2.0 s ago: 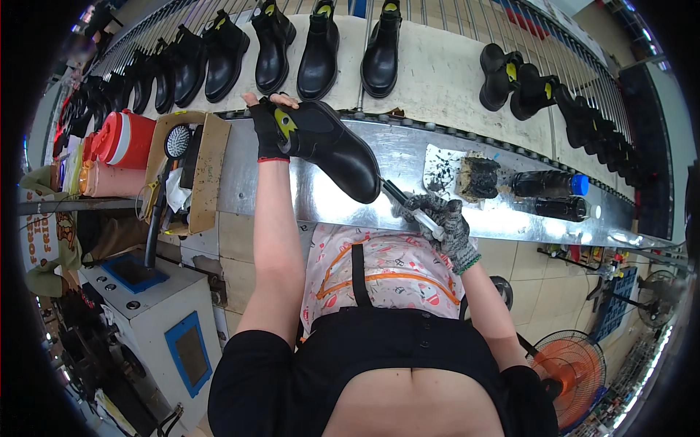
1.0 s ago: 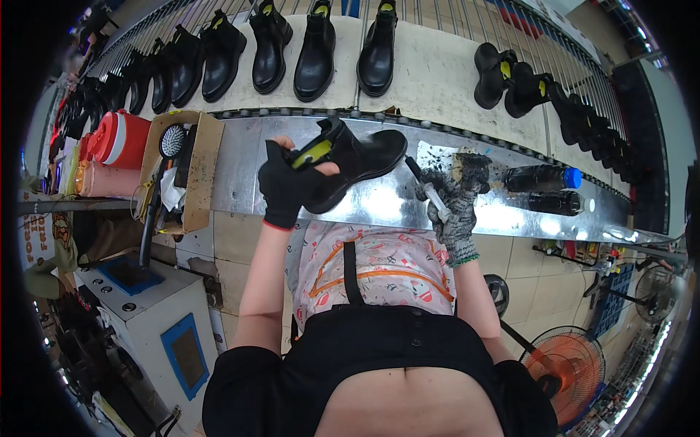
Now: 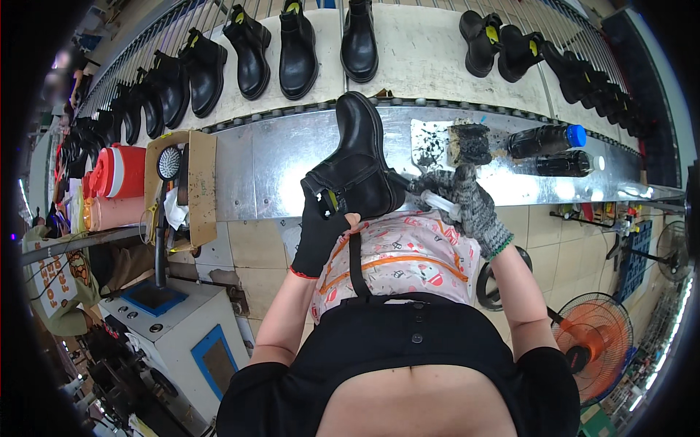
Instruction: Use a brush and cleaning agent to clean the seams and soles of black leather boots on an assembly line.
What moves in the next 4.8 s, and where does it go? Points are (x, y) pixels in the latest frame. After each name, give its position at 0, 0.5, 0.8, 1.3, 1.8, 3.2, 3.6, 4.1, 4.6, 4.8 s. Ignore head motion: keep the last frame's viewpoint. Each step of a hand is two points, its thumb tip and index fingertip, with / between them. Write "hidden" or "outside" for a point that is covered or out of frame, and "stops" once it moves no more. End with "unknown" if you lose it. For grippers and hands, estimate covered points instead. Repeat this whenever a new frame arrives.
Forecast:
black leather ankle boot: (357, 164) (357, 158) (353, 151) (342, 137) (396, 72) (438, 35) stops
black leather ankle boot: (359, 42) (359, 42) (359, 42) (359, 42) (359, 42) (349, 94) (334, 163) stops
syringe-style applicator with black tip: (424, 193) (437, 219) (438, 216) (451, 207) (477, 185) (466, 189) (468, 194) (452, 195) (432, 180) (414, 167)
left hand: (355, 215)/(335, 182) (360, 199)/(349, 178) (347, 185)/(348, 168) (321, 167)/(333, 155) (379, 101)/(372, 76) (359, 102)/(337, 82) (334, 158)/(315, 134) (282, 80)/(316, 116) (261, 108)/(306, 160) (263, 112)/(309, 162)
right hand: (452, 169)/(423, 184) (447, 233)/(437, 219) (446, 245)/(440, 220) (465, 228)/(451, 215) (459, 190)/(472, 175) (447, 193)/(453, 186) (453, 198)/(463, 191) (452, 204)/(462, 187) (445, 214)/(442, 177) (434, 211)/(417, 172)

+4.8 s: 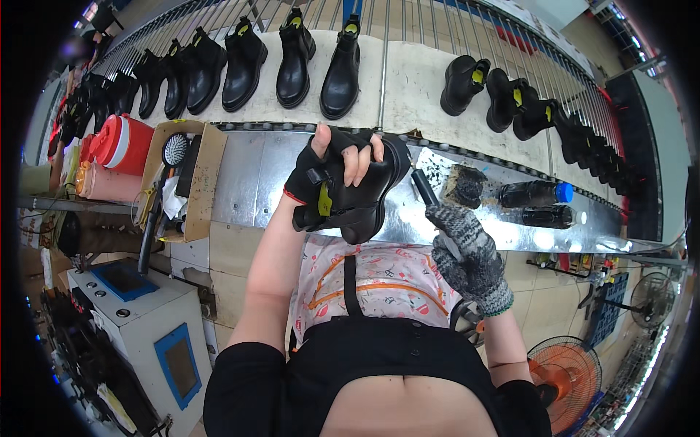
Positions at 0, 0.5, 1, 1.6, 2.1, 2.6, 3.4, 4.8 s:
black leather ankle boot: (357, 189) (357, 188) (341, 180) (321, 172) (319, 169) (332, 161) (337, 170) (377, 200)
syringe-style applicator with black tip: (433, 205) (426, 205) (406, 195) (373, 202) (389, 218) (408, 223) (425, 214) (438, 263)
left hand: (312, 124)/(340, 183) (309, 123)/(339, 182) (286, 110)/(318, 162) (250, 115)/(283, 151) (247, 115)/(282, 142) (275, 100)/(305, 108) (307, 139)/(278, 128) (365, 226)/(365, 213)
right hand: (443, 247)/(436, 210) (437, 237)/(422, 210) (425, 232)/(405, 205) (389, 225)/(371, 208) (405, 229)/(390, 222) (443, 212)/(407, 218) (473, 207)/(428, 207) (449, 277)/(435, 267)

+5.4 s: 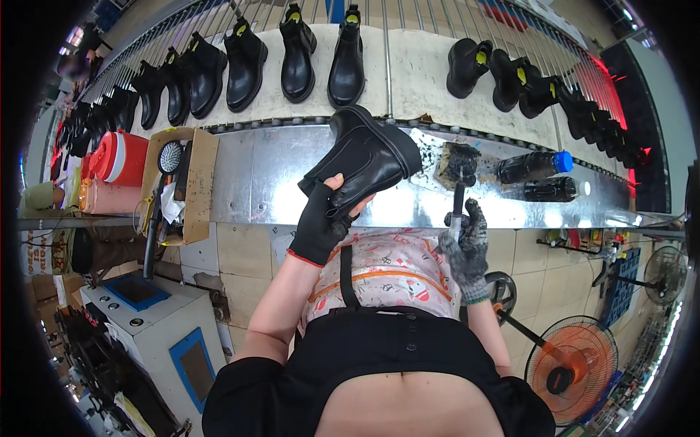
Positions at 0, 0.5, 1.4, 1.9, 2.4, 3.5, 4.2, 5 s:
black leather ankle boot: (363, 162) (406, 54) (434, 58) stops
black leather ankle boot: (347, 63) (347, 63) (349, 79) (324, 170) (320, 176) (334, 185) (310, 167) (301, 154)
syringe-style applicator with black tip: (457, 212) (450, 206) (449, 209) (456, 217) (450, 217) (416, 201) (383, 187) (377, 201)
left hand: (340, 174)/(353, 172) (401, 55)/(384, 44) (357, 74)/(334, 64) (328, 173)/(305, 153) (294, 91)/(324, 124) (276, 189)/(326, 199) (236, 135)/(292, 158) (221, 114)/(257, 124)
right hand: (455, 229)/(459, 211) (446, 212)/(447, 200) (445, 215)/(443, 206) (453, 223)/(461, 208) (449, 222)/(461, 209) (433, 239)/(410, 204) (404, 216)/(384, 197) (387, 203)/(373, 201)

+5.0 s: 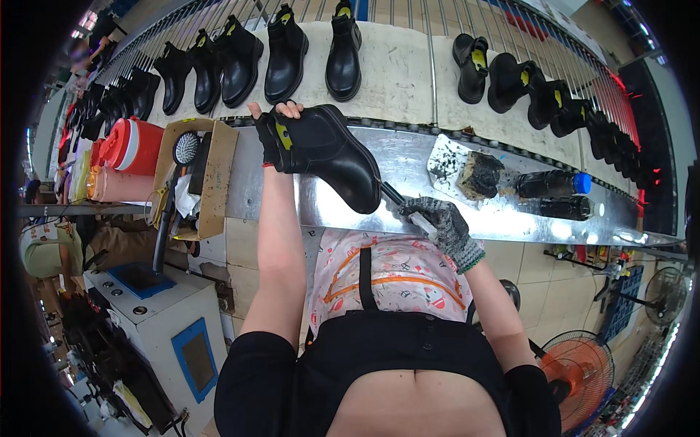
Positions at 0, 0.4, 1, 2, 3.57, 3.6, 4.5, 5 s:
black leather ankle boot: (331, 155) (331, 154) (344, 151) (368, 183) (331, 173) (329, 174) (320, 198) (320, 197)
syringe-style applicator with black tip: (408, 209) (412, 213) (429, 209) (415, 211) (473, 226) (473, 223) stops
left hand: (246, 106)/(285, 120) (244, 104)/(283, 116) (292, 110)/(291, 106) (355, 223)/(330, 200) (279, 148)/(278, 149) (280, 140)/(279, 142) (266, 209)/(261, 191) (279, 208)/(267, 183)
right hand: (420, 213)/(403, 209) (416, 217)/(407, 208) (465, 195)/(428, 198) (419, 209)/(410, 201) (460, 238)/(481, 217) (460, 235)/(479, 215) (462, 220)/(468, 210) (462, 220)/(469, 212)

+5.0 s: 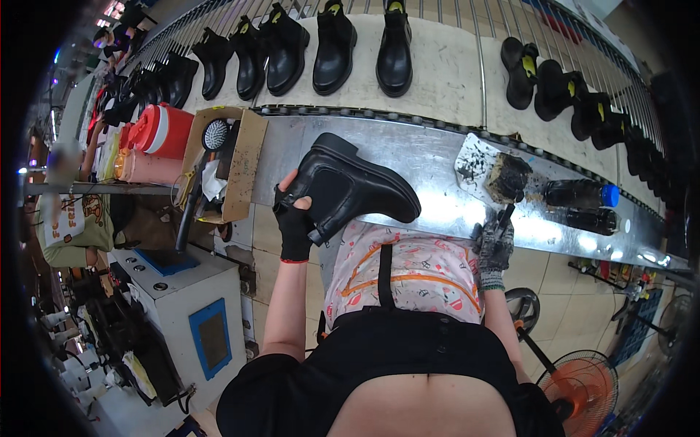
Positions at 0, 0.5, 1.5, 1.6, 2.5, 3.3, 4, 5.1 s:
black leather ankle boot: (348, 188) (360, 175) (473, 39) (471, 43) (474, 62) stops
black leather ankle boot: (395, 51) (395, 51) (395, 51) (395, 51) (363, 112) (372, 165) (390, 174) (374, 160)
syringe-style applicator with black tip: (503, 223) (501, 224) (490, 228) (491, 228) (497, 222) (498, 229) (482, 206) (440, 175)
left hand: (306, 197)/(296, 171) (335, 187)/(321, 152) (472, 52)/(449, 37) (470, 69)/(449, 53) (371, 147)/(349, 112) (371, 81)/(385, 119) (343, 122)/(378, 168) (311, 97)/(349, 142)
right hand: (490, 223)/(497, 215) (490, 224)/(498, 217) (478, 229)/(488, 219) (478, 229)/(489, 220) (480, 226)/(487, 218) (490, 235)/(510, 219) (484, 245)/(487, 203) (450, 207)/(435, 190)

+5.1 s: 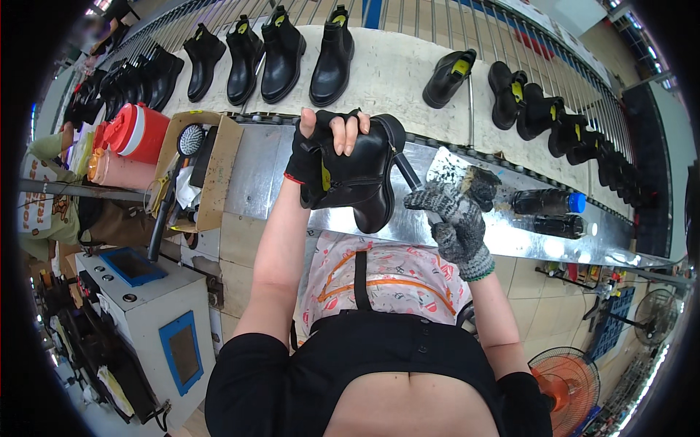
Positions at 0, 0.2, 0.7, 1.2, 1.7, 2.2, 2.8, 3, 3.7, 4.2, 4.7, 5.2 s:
black leather ankle boot: (357, 173) (344, 167) (336, 162) (338, 156) (351, 153) (360, 152) (364, 170) (369, 180) (389, 197) (393, 198) (399, 196) (400, 183)
syringe-style applicator with black tip: (418, 188) (400, 188) (392, 201) (409, 216) (420, 222) (437, 217) (443, 213) (444, 211) (441, 223) (439, 242) (453, 265) (456, 270)
left hand: (298, 107)/(332, 154) (278, 106)/(313, 146) (265, 106)/(298, 138) (263, 99)/(302, 124) (279, 84)/(319, 105) (330, 96)/(319, 94) (346, 151)/(307, 132) (359, 175)/(315, 159) (373, 224)/(340, 180) (378, 235)/(374, 206) (389, 224)/(384, 206) (376, 197)/(389, 195)
right hand: (427, 218)/(414, 202) (411, 219)/(396, 199) (410, 217)/(393, 206) (430, 223)/(408, 219) (432, 224)/(418, 219) (480, 207)/(437, 209) (480, 206)/(446, 208) (478, 205)/(445, 208) (453, 224)/(438, 219) (450, 248)/(436, 239) (459, 281)/(450, 269) (468, 293)/(452, 272)

